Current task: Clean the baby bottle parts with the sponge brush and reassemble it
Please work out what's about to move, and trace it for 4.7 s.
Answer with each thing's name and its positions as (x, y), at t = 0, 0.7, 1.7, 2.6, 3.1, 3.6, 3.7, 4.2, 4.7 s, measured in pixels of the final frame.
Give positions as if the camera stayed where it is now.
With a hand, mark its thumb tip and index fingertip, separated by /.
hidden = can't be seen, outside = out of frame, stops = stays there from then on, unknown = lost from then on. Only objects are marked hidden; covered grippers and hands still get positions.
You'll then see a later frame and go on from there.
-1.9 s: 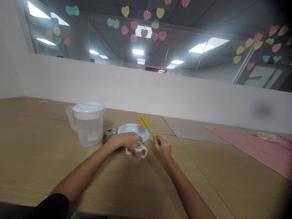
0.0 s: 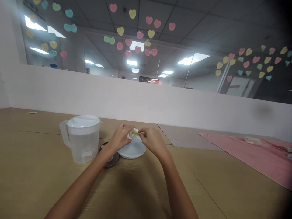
clear baby bottle with white handles: (130, 135) (125, 134) (140, 164) (134, 164) stops
yellow sponge brush with green handle: (136, 133) (154, 133) hidden (148, 158) stops
thin wire cleaning brush: hidden hidden hidden (136, 142) (134, 139) (137, 140) (139, 140) (146, 131) (141, 132)
clear bottle nipple: (104, 148) (104, 148) (104, 148) hidden hidden hidden (114, 137) (131, 136) (132, 137)
left hand: (130, 137)/(136, 127) (125, 136)/(134, 133) (145, 167)/(150, 148) (124, 142)/(120, 141) (110, 151)/(107, 151) unknown
right hand: (142, 133)/(139, 134) (166, 132)/(164, 133) unknown

